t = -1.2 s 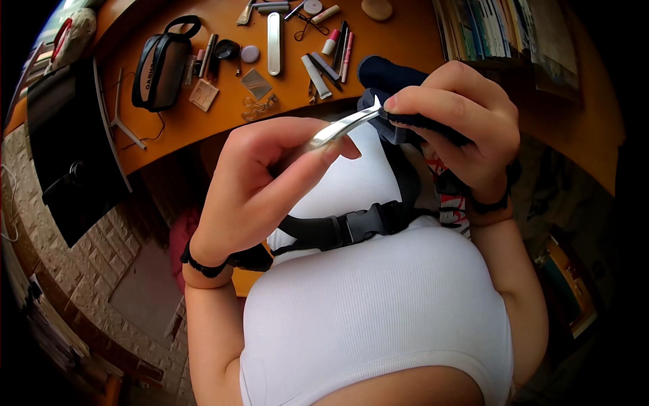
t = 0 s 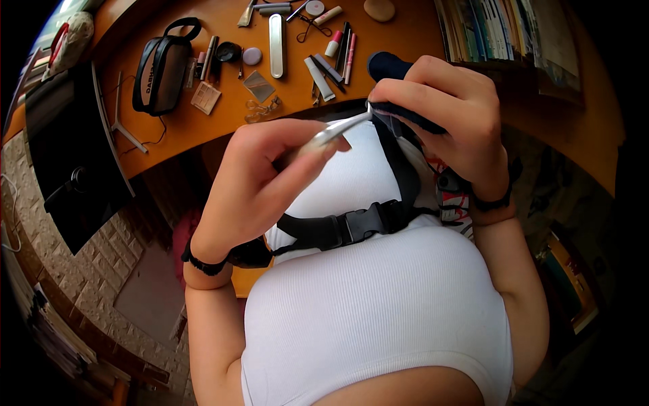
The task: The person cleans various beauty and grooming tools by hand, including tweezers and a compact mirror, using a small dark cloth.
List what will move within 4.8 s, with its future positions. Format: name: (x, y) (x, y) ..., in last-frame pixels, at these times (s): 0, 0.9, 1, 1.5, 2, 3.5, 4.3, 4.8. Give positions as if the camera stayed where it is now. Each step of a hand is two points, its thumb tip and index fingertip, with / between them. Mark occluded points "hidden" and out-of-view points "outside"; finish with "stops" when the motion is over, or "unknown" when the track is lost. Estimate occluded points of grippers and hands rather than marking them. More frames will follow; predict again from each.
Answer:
silver curved-tip tweezers: (329, 134) (310, 123) (319, 142) (304, 129) (295, 140) (311, 152) (322, 163) (326, 145)
small dark navy cloth: (403, 96) (389, 89) (384, 87) (381, 99) (382, 92) (390, 120) (403, 138) (408, 135)
left hand: (322, 154)/(336, 145) (305, 148)/(319, 142) (303, 150)/(318, 145) (297, 148)/(314, 143) (292, 158)/(306, 151) (307, 176)/(319, 171) (317, 171)/(328, 159) (314, 146)/(336, 182)
right hand: (393, 111)/(381, 89) (378, 107)/(370, 84) (377, 95)/(367, 74) (374, 122)/(370, 96) (376, 90)/(369, 71) (372, 122)/(374, 106) (389, 138)/(388, 125) (398, 132)/(401, 113)

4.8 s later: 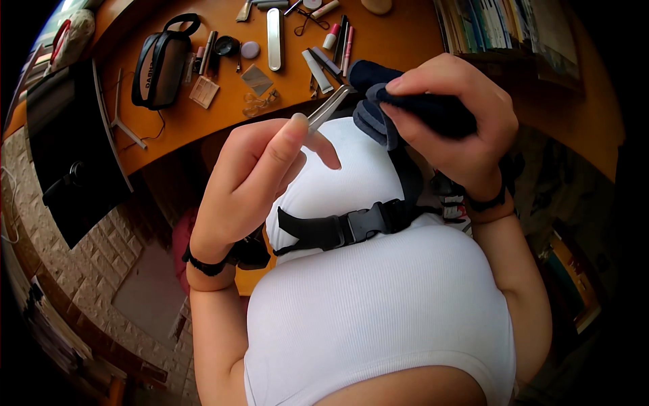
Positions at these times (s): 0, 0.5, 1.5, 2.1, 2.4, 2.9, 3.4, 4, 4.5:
silver curved-tip tweezers: (316, 119) (331, 115) (323, 113) (320, 115) (332, 137) (302, 109) (293, 115) (297, 92) (300, 99)
small dark navy cloth: (401, 104) (389, 105) (394, 78) (384, 85) (391, 67) (373, 73) (372, 77) (350, 90) (347, 92)
left hand: (303, 117)/(329, 160) (317, 105)/(333, 171) (312, 109)/(316, 161) (320, 131)/(302, 142) (311, 148)/(299, 143) (304, 122)/(297, 119) (297, 124)/(301, 132) (282, 106)/(306, 115) (288, 120)/(304, 119)
right hand: (391, 103)/(390, 79) (371, 119)/(362, 99) (393, 67)/(394, 48) (380, 102)/(375, 79) (382, 60)/(383, 40) (373, 83)/(368, 58) (360, 79)/(352, 52) (322, 91)/(320, 71) (328, 86)/(323, 68)

